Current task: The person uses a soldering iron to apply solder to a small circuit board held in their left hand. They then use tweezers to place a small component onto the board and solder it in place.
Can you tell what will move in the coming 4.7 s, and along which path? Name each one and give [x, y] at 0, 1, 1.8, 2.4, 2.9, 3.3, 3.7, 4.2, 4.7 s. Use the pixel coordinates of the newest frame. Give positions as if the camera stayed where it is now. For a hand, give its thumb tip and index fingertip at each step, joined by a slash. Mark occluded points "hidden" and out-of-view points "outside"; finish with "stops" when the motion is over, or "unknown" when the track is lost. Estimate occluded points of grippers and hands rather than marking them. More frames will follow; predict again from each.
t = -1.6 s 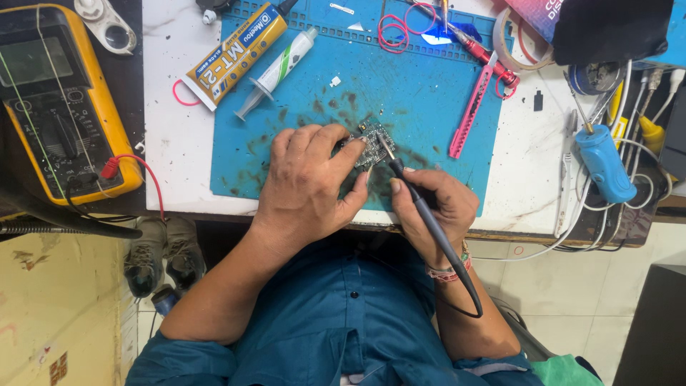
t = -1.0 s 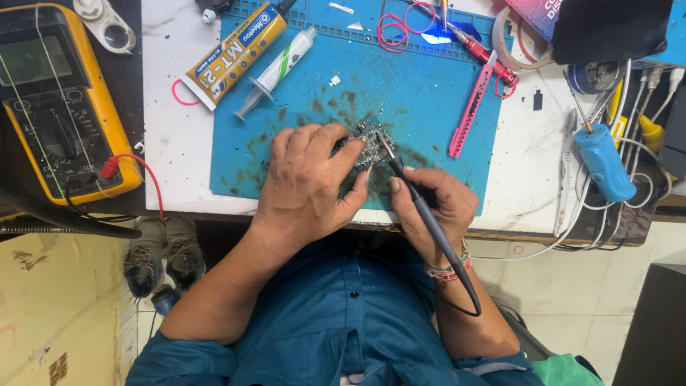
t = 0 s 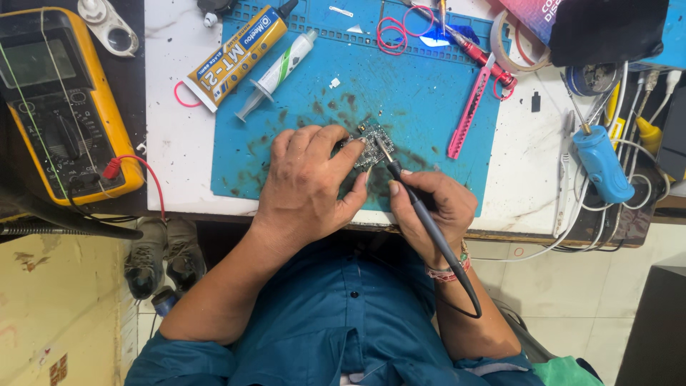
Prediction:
black soldering iron: [421, 210] [421, 211] [426, 205] [435, 153] [431, 144] stops
white flux syringe with green label: [280, 72] [280, 72] [280, 72] [280, 72] [283, 52] [307, 72] [314, 93] [329, 117] [333, 131]
left hand: [362, 179]/[359, 143] [362, 178]/[359, 142] [355, 176]/[357, 138] [348, 173]/[352, 135] [296, 87]/[272, 47] [299, 90]/[292, 70] [320, 113]/[311, 85] [335, 128]/[329, 101] [339, 137]/[331, 111]
right hand: [396, 181]/[407, 173] [395, 182]/[406, 174] [413, 190]/[415, 179] [448, 150]/[435, 116] [458, 140]/[479, 128] [462, 140]/[479, 131] [458, 154]/[467, 151] [625, 105]/[633, 102] outside

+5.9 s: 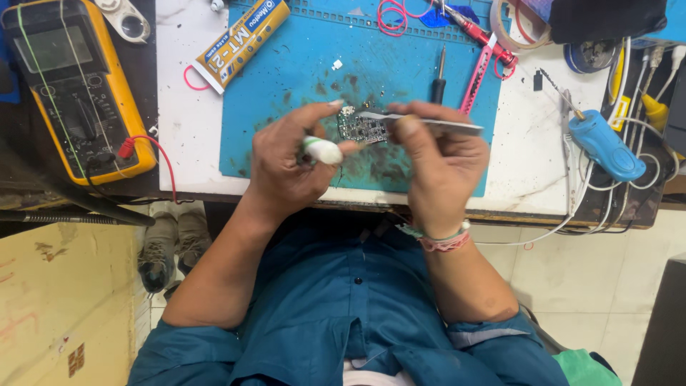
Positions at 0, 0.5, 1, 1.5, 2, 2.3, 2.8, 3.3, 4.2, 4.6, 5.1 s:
black soldering iron: [438, 90] [438, 90] [438, 90] [438, 90] [438, 90] [438, 90] [438, 90] [438, 90] [438, 90] [468, 126] [424, 180]
small circuit board: [362, 125] [362, 125] [362, 125] [362, 125] [362, 125] [362, 125] [362, 125] [362, 125] [377, 127] stops
white flux syringe with green label: [318, 150] [312, 141] [322, 113] [329, 115] [330, 115] [331, 115] [330, 115] [324, 86] [279, 57] stops
curved metal tweezers: [423, 122] [487, 111] [449, 133] [426, 126] [426, 126] [427, 126] [425, 126] [474, 109] [340, 110] [346, 114] [346, 111]
left hand: [341, 139]/[331, 108] [333, 126]/[327, 130] [330, 112]/[326, 101] [332, 115]/[327, 104] [330, 116]/[327, 102] [331, 115]/[326, 104] [332, 115]/[326, 103] [300, 97]/[308, 58] [366, 118]/[357, 109] stops
right hand: [406, 125]/[411, 109] [477, 109]/[479, 102] [439, 129]/[449, 122] [407, 124]/[424, 120] [408, 124]/[427, 117] [408, 122]/[425, 117] [408, 121]/[423, 115] [464, 103]/[467, 98] [418, 143]/[449, 129] [470, 140]/[466, 125] [417, 176]/[428, 166]

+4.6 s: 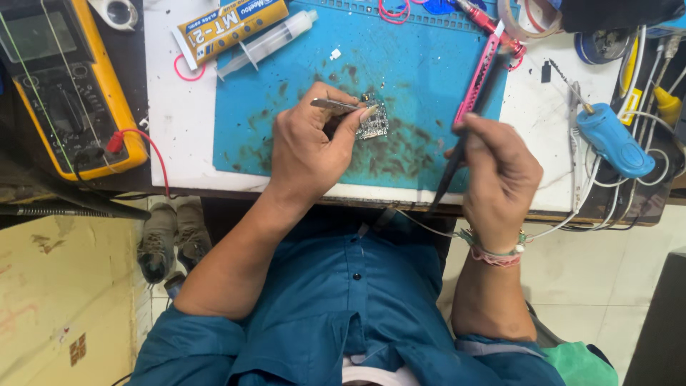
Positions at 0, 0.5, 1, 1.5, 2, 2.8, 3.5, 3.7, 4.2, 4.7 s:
black soldering iron: [472, 120] [422, 177] [417, 184] stops
curved metal tweezers: [340, 105] [339, 102] [337, 105] [328, 103] [326, 106] [326, 108] stops
left hand: [363, 108]/[353, 105] [362, 106]/[350, 103] [362, 105]/[347, 105] [355, 102]/[344, 101] [350, 104]/[339, 103] stops
right hand: [474, 133]/[470, 117] [416, 171]/[428, 160] [409, 169]/[417, 166] stops

